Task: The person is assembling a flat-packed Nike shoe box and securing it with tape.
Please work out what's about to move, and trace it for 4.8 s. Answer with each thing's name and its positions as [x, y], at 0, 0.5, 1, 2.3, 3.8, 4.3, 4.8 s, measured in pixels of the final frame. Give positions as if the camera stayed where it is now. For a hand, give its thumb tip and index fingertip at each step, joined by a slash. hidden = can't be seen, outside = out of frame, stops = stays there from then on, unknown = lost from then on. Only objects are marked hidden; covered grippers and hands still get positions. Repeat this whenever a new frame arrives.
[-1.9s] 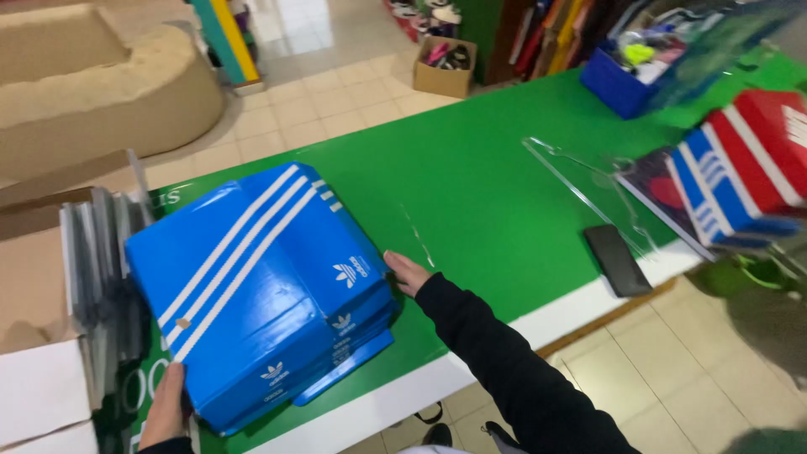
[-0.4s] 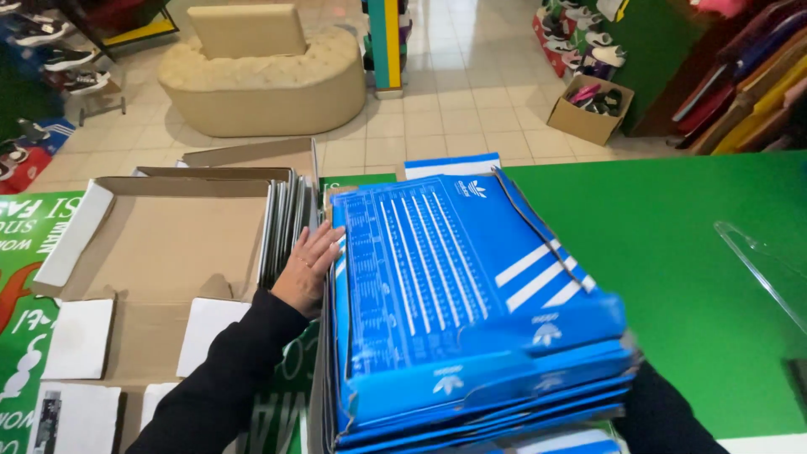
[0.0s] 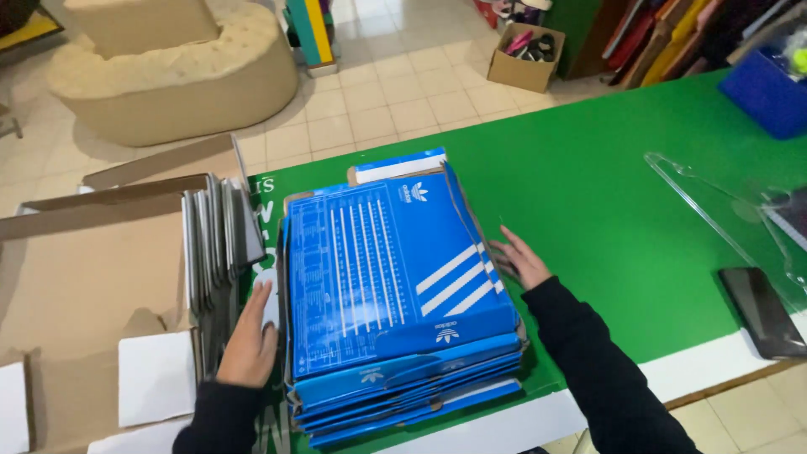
stack of flattened blue Adidas boxes: [393, 293] [362, 277] [345, 235] [309, 210] stops
white Nike Air Force shoe box: [88, 347] [88, 347] [88, 347] [73, 372] [504, 278] [524, 253] [541, 231]
flattened white and brown shoe box: hidden hidden hidden hidden [27, 402] [14, 396] outside
left hand: [272, 327]/[264, 283] [286, 363]/[265, 348] [280, 306]/[259, 297] outside [420, 329]/[441, 313] [175, 365]/[127, 339] [152, 313]/[125, 282]
right hand: [505, 253]/[499, 226] [439, 300]/[461, 249] [417, 208]/[434, 200] [285, 354]/[274, 334] unknown

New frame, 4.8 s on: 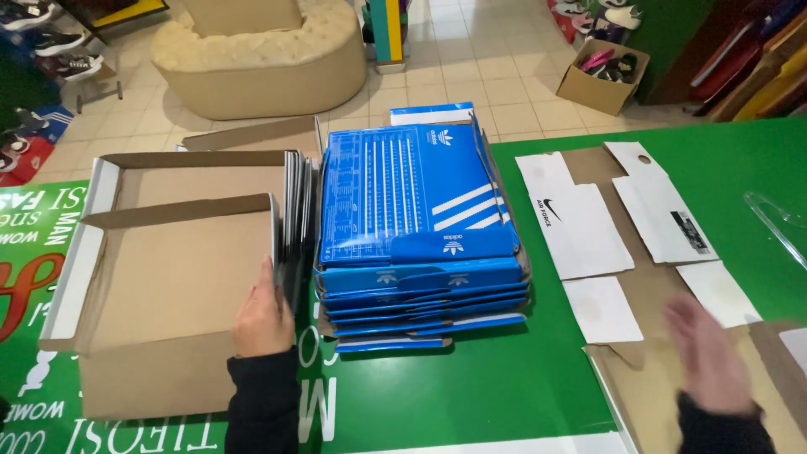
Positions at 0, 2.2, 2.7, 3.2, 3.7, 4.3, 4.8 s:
white Nike Air Force shoe box: [656, 290] [656, 290] [651, 267] [728, 251] [681, 257] [622, 249] [599, 211]
flattened white and brown shoe box: [170, 303] hidden hidden hidden hidden hidden [372, 292]
clear plastic hanger: [779, 227] outside outside outside stops
left hand: [281, 291]/[267, 258] [481, 386]/[486, 368] [604, 406]/[611, 383] [683, 367]/[662, 326] [578, 325]/[605, 296] [661, 326]/[656, 298] [557, 376]/[529, 351]
right hand: [683, 326]/[658, 304] outside [794, 224]/[806, 202] outside/[801, 265] outside [787, 155]/[769, 150] [598, 186]/[593, 173]

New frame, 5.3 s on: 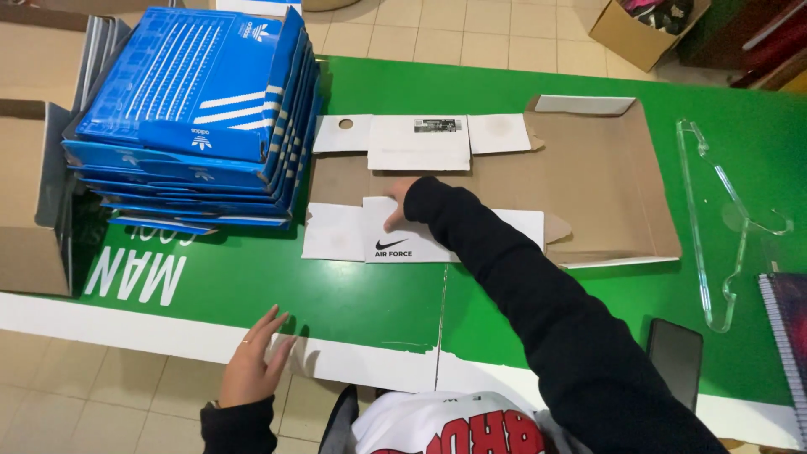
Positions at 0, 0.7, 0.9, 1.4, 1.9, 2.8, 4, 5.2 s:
white Nike Air Force shoe box: [485, 183] [495, 223] [495, 231] [460, 209] [462, 222] [456, 207] [445, 200] [464, 212]
left hand: [292, 341]/[286, 313] [412, 271]/[392, 205] [396, 211]/[397, 193] [314, 245]/[317, 244] [360, 352]/[382, 306] [345, 219]/[333, 227] [446, 320]/[435, 284] [402, 291]/[400, 284]
right hand: [389, 230]/[394, 198] [542, 357]/[533, 352] [552, 349]/[544, 345] [607, 297]/[594, 280] [523, 363]/[521, 298] [542, 308]/[548, 264] [439, 308]/[442, 300] [507, 363]/[502, 338]

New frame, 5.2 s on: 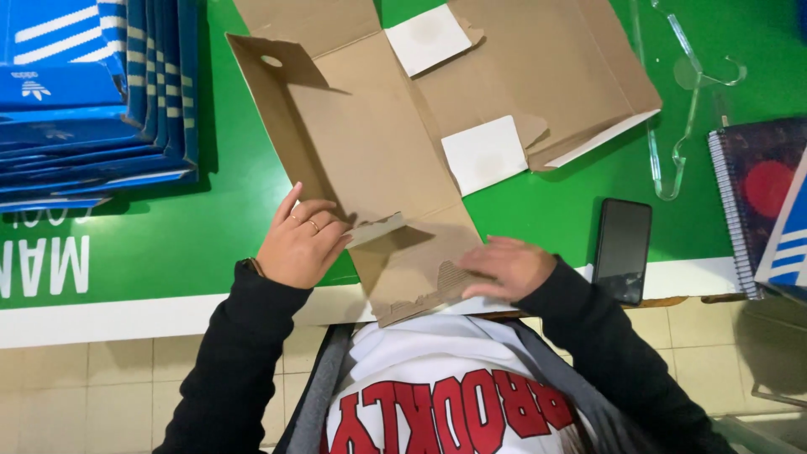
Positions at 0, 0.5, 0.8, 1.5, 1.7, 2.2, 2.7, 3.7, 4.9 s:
black smartphone: [623, 250] [623, 250] [623, 250] [623, 250] [623, 250] [669, 207] [692, 192] [759, 149] [759, 149]
right hand: [470, 292]/[463, 267] [506, 148]/[518, 132] [502, 149]/[518, 133] [487, 141]/[501, 130] [529, 158]/[552, 132] [636, 221]/[672, 196] [685, 123]/[703, 111] [495, 123]/[515, 120] [460, 156]/[464, 142]

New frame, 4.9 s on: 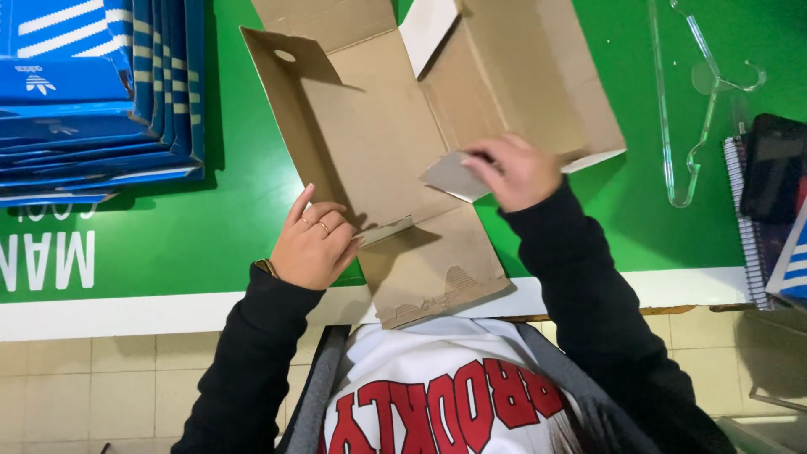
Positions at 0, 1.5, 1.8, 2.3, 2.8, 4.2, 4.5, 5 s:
white Nike Air Force shoe box: [410, 126] [408, 125] [402, 118] [408, 113] [408, 118] [443, 140] [452, 153] [452, 146]
wooden drawer: hidden hidden hidden hidden hidden [560, 299] [566, 301] [568, 323]
left hand: [357, 240]/[347, 235] [398, 214]/[396, 210] [400, 211]/[395, 213] [403, 199]/[398, 215] [403, 215]/[394, 215] [416, 231]/[413, 226] [401, 238]/[400, 232] [389, 234]/[390, 226]
right hand: [467, 162]/[471, 148] [470, 295]/[461, 274] [457, 236]/[451, 230] [440, 201]/[440, 186] [444, 202]/[434, 194] [600, 313]/[568, 300] [590, 301]/[565, 293] [600, 355]/[578, 346]

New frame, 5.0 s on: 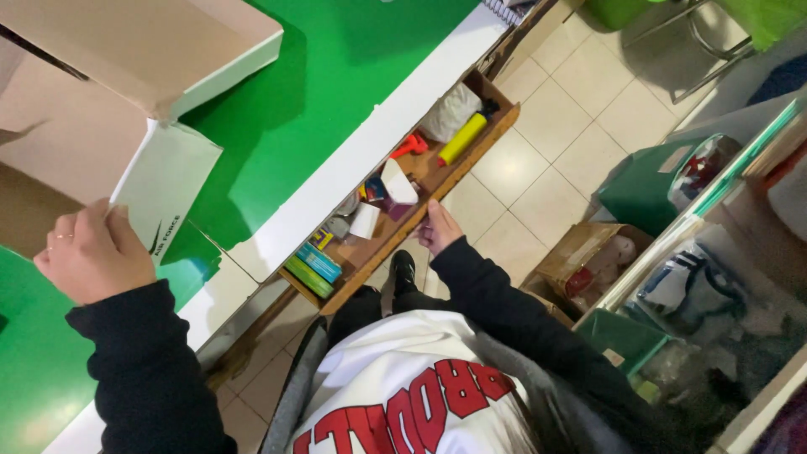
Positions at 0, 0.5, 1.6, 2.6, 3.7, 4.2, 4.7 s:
white Nike Air Force shoe box: [95, 113] [122, 111] [127, 124] [110, 129] [107, 134] [88, 85] [80, 72]
wooden drawer: [401, 195] [423, 208] stops
small red and yellow stapler: hidden hidden hidden hidden [391, 215] [321, 138] [321, 138]
left hand: [117, 232]/[114, 224] [110, 233]/[106, 225] [111, 232]/[106, 222] [113, 231]/[110, 221] [120, 232]/[116, 223] [117, 211]/[112, 207] [125, 201]/[123, 205]
right hand: [435, 201]/[419, 208] [470, 241]/[458, 258] [408, 230]/[390, 210] [400, 256]/[407, 242] [412, 223]/[411, 200] [416, 171]/[435, 127] [503, 207]/[479, 189]

